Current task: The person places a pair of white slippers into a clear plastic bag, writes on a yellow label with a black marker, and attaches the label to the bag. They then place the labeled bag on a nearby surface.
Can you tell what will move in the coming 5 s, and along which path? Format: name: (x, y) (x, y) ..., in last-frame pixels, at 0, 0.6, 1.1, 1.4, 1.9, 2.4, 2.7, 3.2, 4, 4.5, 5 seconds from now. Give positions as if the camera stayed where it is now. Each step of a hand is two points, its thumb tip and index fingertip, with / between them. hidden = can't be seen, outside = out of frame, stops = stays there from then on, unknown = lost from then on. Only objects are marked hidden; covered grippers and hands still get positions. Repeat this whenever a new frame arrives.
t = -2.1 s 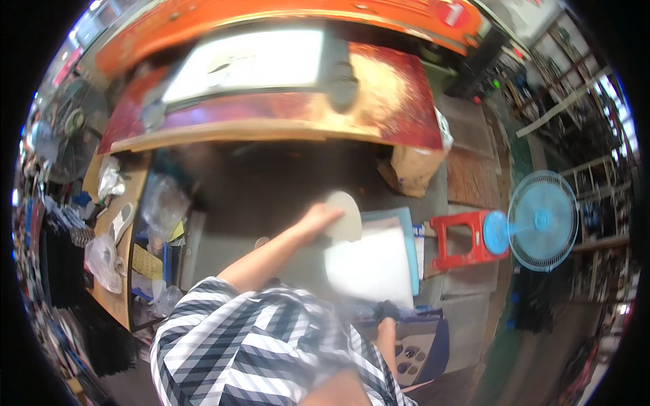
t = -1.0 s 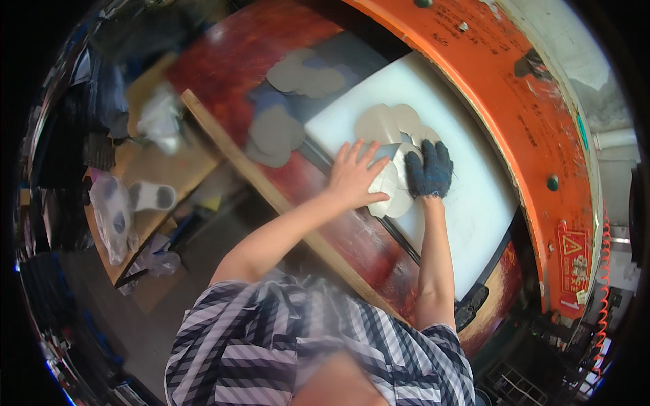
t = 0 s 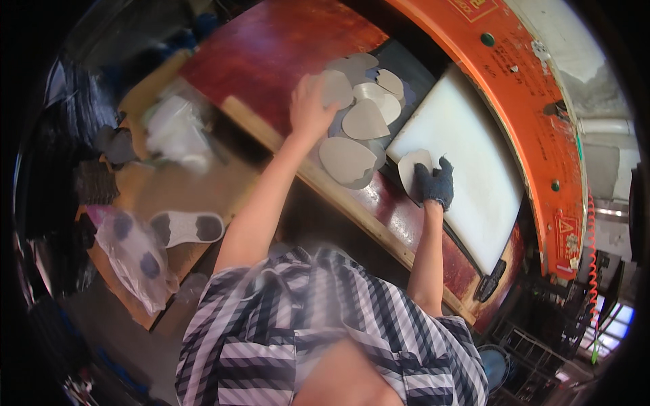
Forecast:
beige oval cut piece: (414, 173) (348, 98) hidden hidden hidden hidden hidden hidden hidden hidden hidden
bunch of beige cut pieces: (361, 110) (325, 125) stops
black marker: hidden (210, 157) (221, 153) (232, 145) (258, 173) (204, 133) (214, 125) (170, 116) (191, 112) (183, 121) (113, 203)
large clear plastic bag: (135, 256) (135, 256) (135, 256) (135, 256) (135, 256) (135, 256) (135, 256) (135, 256) (140, 281) (151, 249) (145, 259)
crumpled white plastic bag: (179, 132) (179, 132) (179, 132) (179, 132) (187, 137) (178, 135) (171, 140) (162, 149) (180, 145) (151, 186) (151, 186)
white shoe sole with navy patches: (136, 246) (136, 246) (136, 246) (136, 246) (136, 246) (136, 246) (136, 246) (136, 246) (147, 269) (156, 245) (157, 242)
white shoe sole with dark rim line: hidden hidden hidden hidden hidden hidden hidden hidden (130, 277) (144, 260) (142, 263)
left hand: (336, 104)/(323, 78) (265, 145)/(256, 133) (197, 215)/(191, 206) (196, 199)/(195, 189) (200, 143)/(201, 145) (207, 148)/(206, 143) (167, 143)/(169, 142) (157, 151)/(159, 148) (140, 317)/(141, 313) (199, 209)/(194, 198) (188, 268)/(171, 268)
right hand: (421, 165)/(443, 161) (367, 106)/(369, 98) (227, 164)/(232, 147) (235, 149)/(248, 143) (274, 188)/(273, 184) (222, 143)/(220, 142) (231, 138)/(230, 137) (186, 134)/(187, 132) (201, 122)/(201, 124) (192, 122)/(196, 118) (131, 206)/(127, 197)

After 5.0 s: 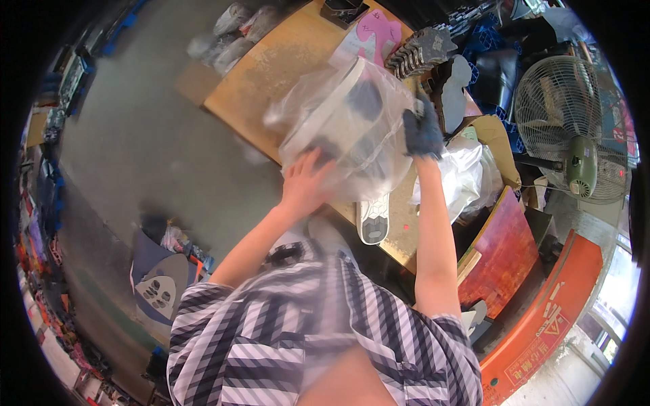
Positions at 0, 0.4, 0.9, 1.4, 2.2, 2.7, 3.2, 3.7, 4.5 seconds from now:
black marker: (420, 93) (494, 76) (615, 131) (590, 136) hidden hidden outside outside (397, 369)
large clear plastic bag: (343, 127) (345, 105) (416, 41) (429, 59) (475, 109) (550, 221) (497, 344) (469, 299) (467, 238)
white shoe sole with navy patches: (345, 127) (336, 129) (369, 106) (363, 63) (357, 25) stops
white shoe sole with dark rim line: (325, 107) hidden hidden hidden hidden (348, 3) stops
dark gray material sheet: (449, 252) (449, 252) (449, 252) (449, 252) (449, 252) (449, 252) (449, 252) (449, 252) (430, 109)
left hand: (326, 184)/(327, 161) (269, 79)/(277, 76) unknown
right hand: (410, 118)/(417, 108) (468, 80)/(466, 77) (590, 124)/(581, 118) (603, 159)/(592, 151) (629, 240)/(629, 221) unknown

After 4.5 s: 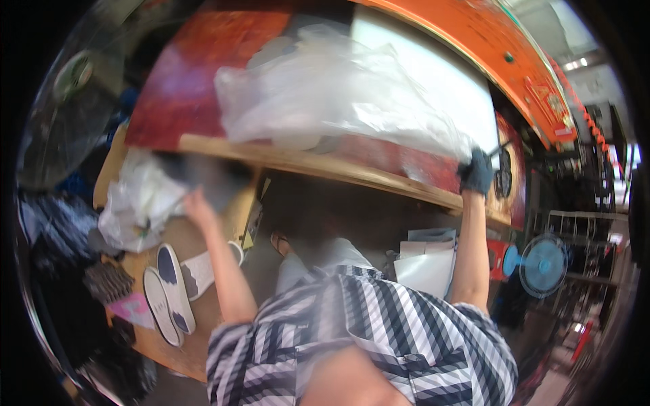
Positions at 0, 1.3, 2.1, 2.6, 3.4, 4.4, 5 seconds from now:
black marker: (497, 150) (501, 102) (499, 142) (504, 128) hidden (470, 100) (462, 82)
large clear plastic bag: (340, 93) (413, 55) (422, 80) (439, 81) (473, 116) (425, 111) (419, 111)
dark gray material sheet: (213, 180) (424, 125) (429, 117) stops
left hand: (198, 188)/(194, 186) (413, 118)/(404, 116) (420, 118)/(419, 108) (441, 66)/(445, 57) (453, 156)/(454, 139) (424, 139)/(434, 109) (355, 89)/(352, 82)
right hand: (476, 148)/(473, 147) (491, 105)/(488, 110) (487, 144)/(485, 144) (493, 129)/(491, 129) (509, 151)/(510, 148) (471, 111)/(463, 113) (466, 94)/(469, 92)

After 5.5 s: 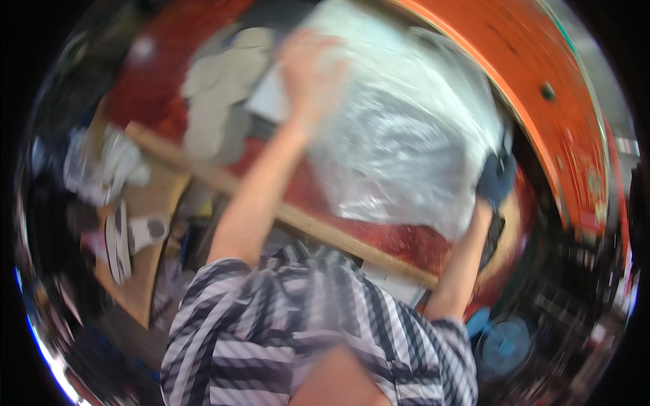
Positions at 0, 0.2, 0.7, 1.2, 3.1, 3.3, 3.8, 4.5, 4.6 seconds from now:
black marker: (503, 150) (420, 136) (430, 127) (457, 108) (418, 133) (441, 131) (462, 150) (490, 179) (494, 183)
large clear plastic bag: (401, 132) (367, 113) (341, 125) (391, 104) (373, 113) (382, 110) (433, 55) (435, 126) (435, 126)
yellow and white label sheet: hidden (195, 214) (195, 214) (195, 214) (188, 281) (146, 311) (360, 188) (407, 121) (408, 121)
left hand: (352, 74)/(347, 56) (369, 184)/(385, 144) (329, 178)/(337, 134) (202, 261)/(203, 256) (191, 305)/(191, 300) (145, 325)/(144, 323) (372, 101)/(422, 95) (377, 179)/(390, 178) (377, 182)/(392, 180)
right hand: (488, 153)/(494, 152) (421, 150)/(425, 146) (420, 140)/(429, 133) (446, 124)/(454, 122) (383, 158)/(392, 162) (424, 143)/(424, 150) (448, 161)/(439, 164) (477, 192)/(486, 178) (477, 198)/(492, 184)

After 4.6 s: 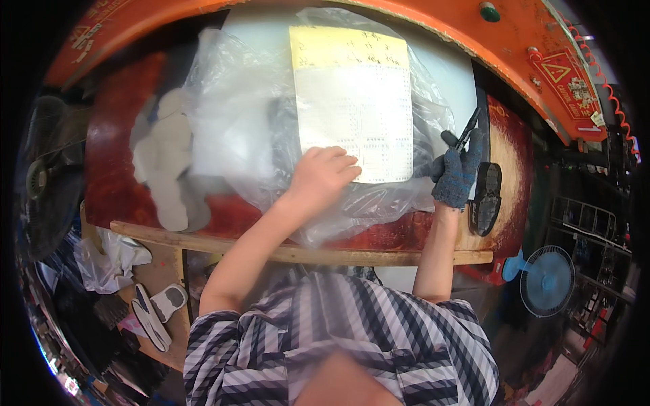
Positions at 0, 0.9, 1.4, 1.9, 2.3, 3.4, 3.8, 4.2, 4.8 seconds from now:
black marker: (467, 130) (434, 116) (460, 113) (439, 148) (389, 123) (447, 227) (417, 163) (400, 166) (397, 166)
yellow and white label sheet: (353, 106) (338, 105) (350, 174) (313, 172) (313, 172) (313, 172) (326, 174) (322, 170) (320, 168)
left hand: (344, 178)/(357, 171) (328, 182)/(344, 178) (321, 114)/(296, 121) (270, 32)/(276, 17) (253, 65)/(256, 54) (280, 177)/(281, 168) (351, 173)/(349, 146) (346, 180)/(349, 148) (345, 179)/(349, 159)
right hand: (454, 153)/(465, 131) (428, 121)/(434, 111) (469, 127)/(468, 117) (467, 178)/(453, 160) (399, 147)/(395, 127) (450, 229)/(450, 219) (407, 158)/(405, 150) (380, 163)/(388, 156) (375, 159)/(380, 156)

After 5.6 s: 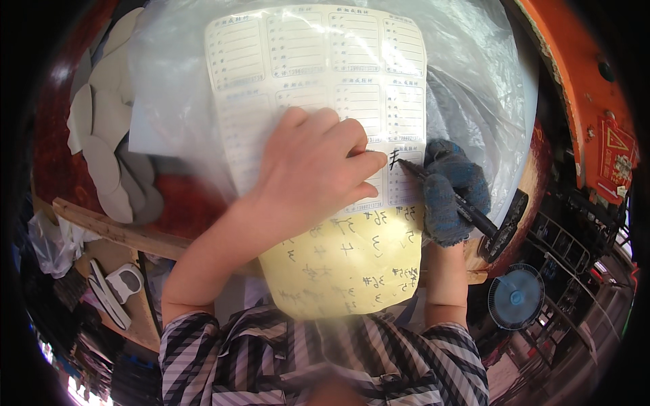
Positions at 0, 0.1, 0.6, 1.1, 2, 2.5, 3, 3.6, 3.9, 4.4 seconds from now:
black marker: (449, 197) (456, 194) (448, 193) (448, 194) (462, 198) (451, 190) (458, 195) (460, 197) (465, 194) (451, 185)
left hand: (362, 190)/(379, 164) (362, 189)/(382, 166) (361, 187)/(390, 178) (359, 188)/(388, 178) stops
right hand: (426, 180)/(431, 177) (436, 175)/(438, 174) (413, 172)/(419, 165) (414, 173)/(415, 169) (439, 169)/(442, 170) (429, 165)/(431, 170) (440, 169)/(441, 173) (443, 173)/(444, 171) (454, 174)/(450, 175) (429, 161)/(427, 164)

